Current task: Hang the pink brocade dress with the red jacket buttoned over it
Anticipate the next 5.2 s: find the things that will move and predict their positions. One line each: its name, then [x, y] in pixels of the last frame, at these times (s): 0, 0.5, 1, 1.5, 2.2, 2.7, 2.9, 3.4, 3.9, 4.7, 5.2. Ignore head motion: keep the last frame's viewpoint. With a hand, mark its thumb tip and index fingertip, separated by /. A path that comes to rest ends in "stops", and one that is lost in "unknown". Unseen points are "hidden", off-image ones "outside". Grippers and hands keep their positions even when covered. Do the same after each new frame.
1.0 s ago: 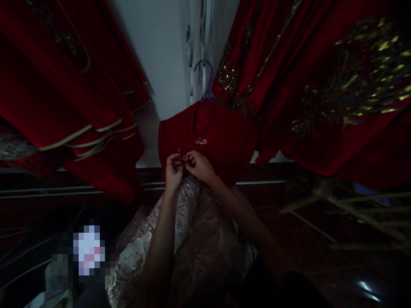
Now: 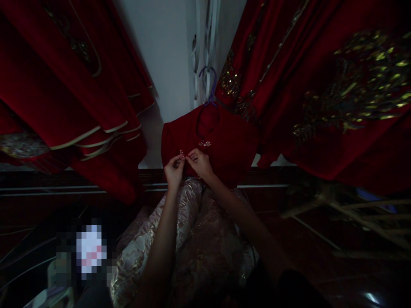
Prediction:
left hand: [184, 158]/[183, 155] [184, 157]/[184, 153] [188, 175]/[184, 165] [193, 170]/[192, 165] [198, 180]/[198, 177] [198, 174]/[196, 172] [198, 176]/[197, 173] [205, 174]/[201, 175] [205, 175]/[203, 173] [204, 176]/[202, 176] [192, 177]/[193, 175]
right hand: [187, 158]/[189, 157] [190, 156]/[190, 157] [201, 184]/[201, 172] [198, 184]/[203, 177] [205, 185]/[208, 175] [206, 174]/[208, 170] [203, 177]/[203, 173] [205, 174]/[206, 171] [207, 171]/[206, 169] [207, 172]/[205, 169] [216, 171]/[210, 169]

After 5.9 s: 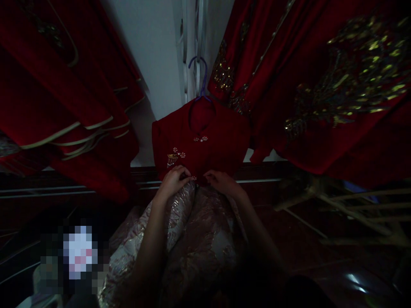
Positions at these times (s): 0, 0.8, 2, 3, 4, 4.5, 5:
left hand: [192, 179]/[191, 177] [193, 181]/[192, 178] [192, 179]/[192, 176] [194, 179]/[193, 175] [179, 157]/[180, 156] [181, 155]/[182, 154] [209, 149]/[209, 154]
right hand: [208, 178]/[203, 177] [201, 182]/[198, 175] [196, 179]/[196, 175] [197, 177]/[199, 173] [210, 177]/[211, 174] [207, 179]/[208, 176] [205, 193]/[206, 188]

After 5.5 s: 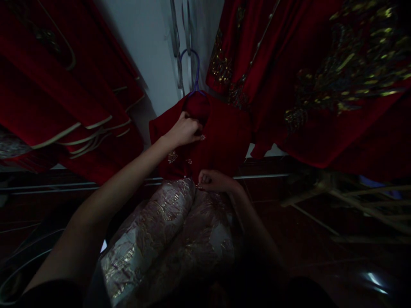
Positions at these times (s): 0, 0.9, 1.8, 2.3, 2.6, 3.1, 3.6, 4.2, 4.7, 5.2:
red jacket with jeweled buttons: [202, 140] [203, 141] [201, 140] [198, 117] [194, 121] [159, 157] stops
pink brocade dress: [185, 231] [185, 231] [185, 231] [185, 231] [185, 231] [176, 223] [183, 223] [186, 220] [194, 221] [194, 223]
left hand: [204, 138]/[200, 135] [198, 140]/[198, 140] [186, 140]/[188, 139] [167, 128]/[162, 127] [164, 127]/[160, 128] [156, 118]/[157, 119] [156, 118]/[157, 120] [169, 144]/[172, 145] [204, 149]/[205, 150] [193, 156]/[196, 157]
right hand: [200, 187]/[201, 184] [198, 186]/[200, 183] [174, 118]/[195, 107] [234, 109]/[232, 117] [237, 122]/[239, 126] [250, 118]/[248, 119] [250, 121]/[250, 119] [239, 150]/[239, 156] [245, 145]/[243, 147] [268, 141]/[262, 141]

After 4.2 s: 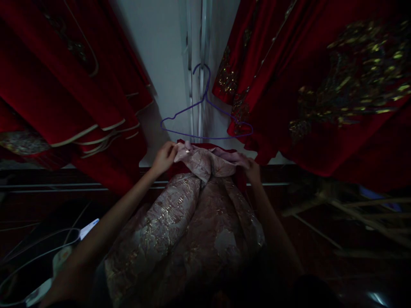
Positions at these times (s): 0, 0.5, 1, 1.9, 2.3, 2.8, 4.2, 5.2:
red jacket with jeweled buttons: [199, 145] [199, 145] [199, 145] [199, 145] [199, 145] [199, 145] [199, 145] [177, 167]
pink brocade dress: [194, 221] [201, 222] [202, 223] [202, 218] [200, 219] [195, 218] stops
left hand: [177, 147]/[179, 148] [210, 153]/[210, 154] [200, 160]/[203, 161] [214, 157]/[216, 159] [209, 153]/[211, 155] [145, 142]/[146, 142] [174, 117]/[173, 119] [182, 158]/[182, 158]
right hand: [242, 156]/[242, 162] [249, 152]/[247, 153] [270, 149]/[264, 148] [244, 119]/[240, 120] [238, 120]/[235, 122] stops

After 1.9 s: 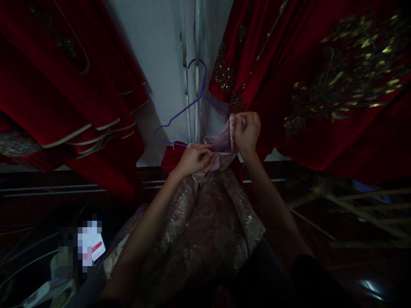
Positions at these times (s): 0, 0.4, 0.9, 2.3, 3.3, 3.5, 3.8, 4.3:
red jacket with jeweled buttons: [172, 158] [172, 158] [172, 158] [172, 158] [174, 165] [168, 161] [162, 151] [164, 144]
left hand: [212, 154]/[214, 156] [206, 151]/[209, 152] [141, 141]/[142, 141] [170, 115]/[169, 117] [180, 157]/[179, 157] [168, 144]/[168, 149] [157, 117]/[157, 120] [182, 112]/[177, 102]
right hand: [240, 116]/[237, 117] [235, 117]/[232, 119] stops

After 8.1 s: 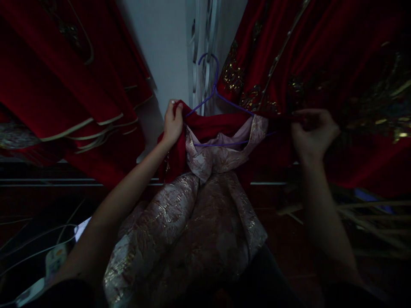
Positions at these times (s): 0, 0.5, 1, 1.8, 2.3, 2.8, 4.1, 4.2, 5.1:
red jacket with jeweled buttons: [215, 126] [210, 124] [209, 133] [207, 136] [206, 136] [206, 135] [206, 139] stops
left hand: [180, 101]/[181, 105] [189, 136]/[186, 133] [197, 148]/[196, 138] [201, 150]/[201, 145] [206, 151]/[206, 148] [206, 150]/[206, 148] [198, 164]/[202, 159] [186, 158]/[189, 155] [182, 157]/[180, 151]
right hand: [297, 122]/[297, 112] [248, 133]/[247, 126] [203, 149]/[207, 139] [209, 146]/[205, 142] [211, 145]/[206, 139] [208, 147]/[205, 139] [214, 179]/[213, 165] [210, 180]/[209, 165] [186, 154]/[185, 147]

